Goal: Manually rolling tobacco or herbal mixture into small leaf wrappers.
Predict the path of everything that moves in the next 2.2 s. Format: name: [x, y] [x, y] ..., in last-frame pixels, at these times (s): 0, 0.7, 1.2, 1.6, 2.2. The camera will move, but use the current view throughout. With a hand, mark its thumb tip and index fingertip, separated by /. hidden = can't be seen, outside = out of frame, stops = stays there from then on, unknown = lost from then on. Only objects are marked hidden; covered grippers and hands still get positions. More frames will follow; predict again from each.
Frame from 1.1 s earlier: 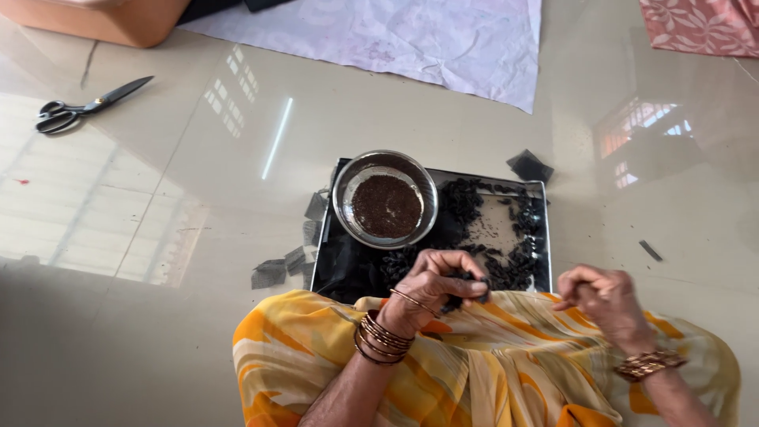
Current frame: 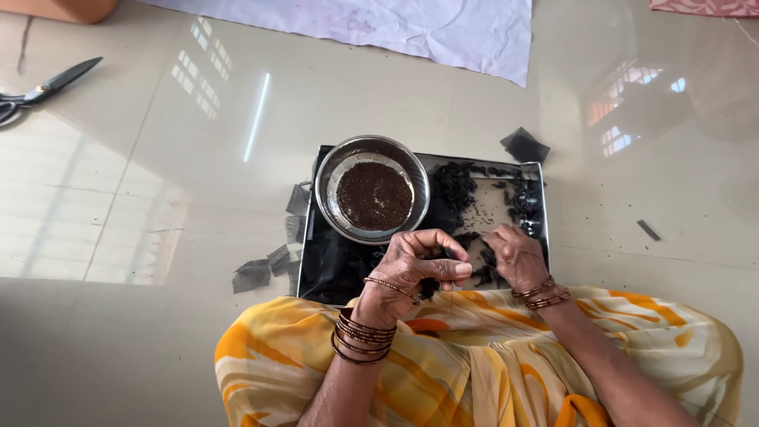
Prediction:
small black rolled wrapper: hidden [513, 231] [475, 247] [477, 253] [480, 266]
right hand: [498, 246]/[486, 238] [526, 227]/[524, 222] [495, 254]/[486, 245] [500, 258]/[489, 249] [483, 276]/[488, 262]

